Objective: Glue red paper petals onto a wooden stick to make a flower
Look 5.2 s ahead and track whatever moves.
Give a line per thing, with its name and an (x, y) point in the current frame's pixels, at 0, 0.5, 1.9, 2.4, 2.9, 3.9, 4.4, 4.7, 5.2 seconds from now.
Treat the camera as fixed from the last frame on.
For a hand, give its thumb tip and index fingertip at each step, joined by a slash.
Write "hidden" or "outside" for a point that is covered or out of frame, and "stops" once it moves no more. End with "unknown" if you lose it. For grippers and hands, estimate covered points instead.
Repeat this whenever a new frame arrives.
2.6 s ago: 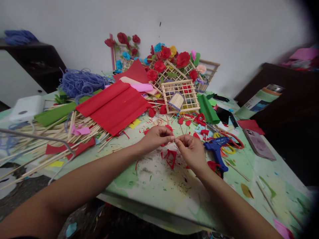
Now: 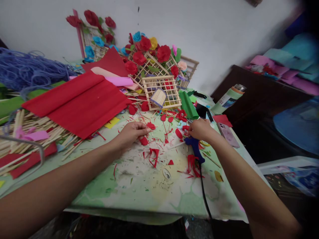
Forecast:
blue hot glue gun: (193, 144) (193, 144) (196, 139) (205, 134) (217, 140) (178, 158) stops
thin wooden stick: (151, 131) (150, 131) (151, 132) (151, 132) (154, 134) (156, 140) stops
left hand: (153, 130)/(148, 133) (153, 129)/(147, 132) (153, 131)/(148, 133) (153, 131)/(148, 134) (154, 134)/(149, 136) (159, 140)/(152, 143) stops
right hand: (190, 132)/(191, 134) (179, 110)/(182, 116) (191, 145)/(201, 141) (204, 141)/(204, 141) (218, 147)/(201, 145) (179, 169)/(174, 170) (180, 169)/(175, 167) (179, 169)/(174, 167) (178, 164)/(177, 168)

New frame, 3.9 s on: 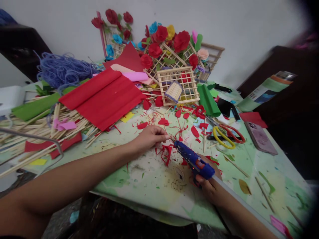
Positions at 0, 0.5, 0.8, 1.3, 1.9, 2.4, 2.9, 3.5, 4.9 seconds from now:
blue hot glue gun: (193, 159) (193, 158) (193, 159) (193, 158) (192, 158) (216, 139) (227, 129) (226, 134) (226, 134)
thin wooden stick: (169, 137) (169, 137) (169, 137) (169, 136) (170, 136) (169, 134) (170, 128) (171, 127) (169, 136)
left hand: (173, 137)/(165, 140) (172, 137)/(165, 140) (172, 137)/(165, 140) (171, 136)/(164, 140) (171, 137)/(165, 140) (170, 132)/(164, 135) (169, 131)/(163, 133) (170, 132)/(166, 134) (171, 136)/(164, 138)
right hand: (194, 172)/(189, 171) (196, 173)/(189, 169) (195, 173)/(188, 168) (193, 167)/(192, 171) (192, 170)/(188, 167) (209, 149)/(214, 145) (214, 131)/(221, 129) (177, 131)/(174, 132) (172, 139)/(171, 144)

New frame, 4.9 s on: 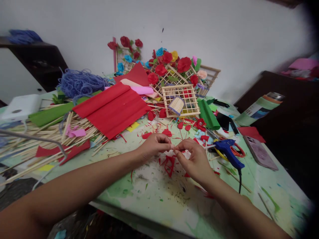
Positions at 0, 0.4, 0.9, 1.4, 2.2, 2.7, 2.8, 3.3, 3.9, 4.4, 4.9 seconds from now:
thin wooden stick: (174, 147) (174, 148) (174, 148) (175, 146) (177, 140) (176, 138) (175, 138) (169, 143) (178, 150) hidden hidden
ragged red paper scrap: (169, 165) (169, 165) (169, 165) (169, 165) (169, 165) (169, 165) (169, 165) (179, 159) (190, 164) (177, 155) (176, 147)
left hand: (176, 147)/(169, 148) (174, 149)/(168, 149) (173, 149)/(167, 151) (174, 145)/(165, 150) (175, 141)/(171, 142) (172, 135)/(170, 137) (171, 133)/(169, 135) (164, 139)/(163, 142) (176, 146)/(172, 147) (179, 158)/(175, 155) (175, 145)/(171, 144)
right hand: (176, 150)/(175, 155) (176, 152)/(174, 156) (175, 154)/(173, 158) (174, 154)/(170, 157) (176, 148)/(177, 154) (175, 149)/(176, 152) (173, 156)/(176, 157) (182, 158)/(181, 163) (192, 164)/(189, 153) (189, 159)/(187, 157) (198, 162)/(197, 160)

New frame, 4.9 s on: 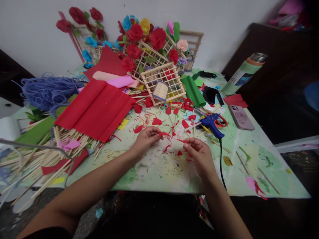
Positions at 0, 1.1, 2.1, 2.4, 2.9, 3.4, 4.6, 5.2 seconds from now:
ragged red paper scrap: (164, 135) (155, 137) (166, 146) (165, 145) (167, 144) (185, 107) stops
thin red paper strip: hidden hidden hidden hidden hidden hidden (181, 136) (175, 141)
left hand: (163, 134)/(160, 133) (152, 133)/(153, 132) (169, 145)/(166, 143) (167, 145)/(166, 144) (166, 145)/(165, 144) (182, 117)/(180, 116) (178, 119)/(175, 120) (181, 134)/(178, 134)
right hand: (184, 144)/(183, 142) (189, 146)/(190, 142) (174, 148)/(173, 145) (200, 142)/(197, 142) (193, 138)/(192, 141) (202, 138)/(201, 137) (186, 150)/(185, 148) (174, 141)/(174, 147)

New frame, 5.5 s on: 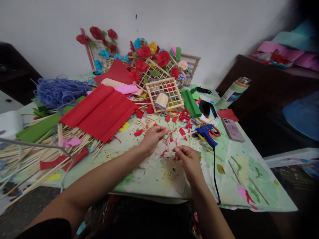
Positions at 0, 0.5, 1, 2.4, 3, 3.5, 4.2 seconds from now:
thin wooden stick: (176, 143) (179, 141) (186, 137) (167, 125) hidden hidden hidden
thin red paper strip: (173, 149) (181, 158) (185, 149) (162, 134) (150, 150) (140, 165) (143, 158)
left hand: (172, 130)/(169, 134) (150, 132)/(151, 133) (167, 138)/(166, 140) (144, 124)/(144, 126) (142, 122)/(142, 122) (142, 119)/(141, 120) (150, 131)/(150, 134)
right hand: (175, 148)/(174, 152) (176, 145)/(174, 145) (184, 139)/(181, 141) (162, 133)/(163, 136) (159, 143)/(157, 146) (143, 166)/(142, 168) (147, 158)/(145, 161)

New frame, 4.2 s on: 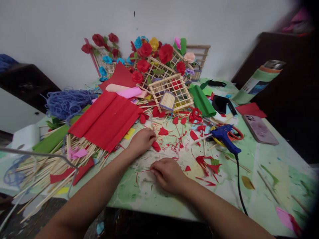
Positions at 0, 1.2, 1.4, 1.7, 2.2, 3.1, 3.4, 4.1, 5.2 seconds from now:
thin red paper strip: (148, 171) (166, 147) (171, 143) (172, 144) (170, 144) (171, 143) (171, 142) (170, 141) (167, 140)
left hand: (156, 138)/(156, 140) (162, 142)/(163, 143) (165, 142)/(166, 144) (168, 147)/(170, 148) (166, 141)/(166, 139) (168, 145)/(171, 140) (170, 146)/(173, 140) (167, 143)/(169, 140) (163, 136)/(164, 134)
right hand: (153, 171)/(151, 174) (169, 146)/(168, 147) (174, 142)/(172, 142) (175, 141)/(174, 140) (173, 142)/(173, 145) (173, 142)/(173, 146) (172, 143)/(172, 147) (170, 144)/(170, 148) (173, 142)/(173, 146)

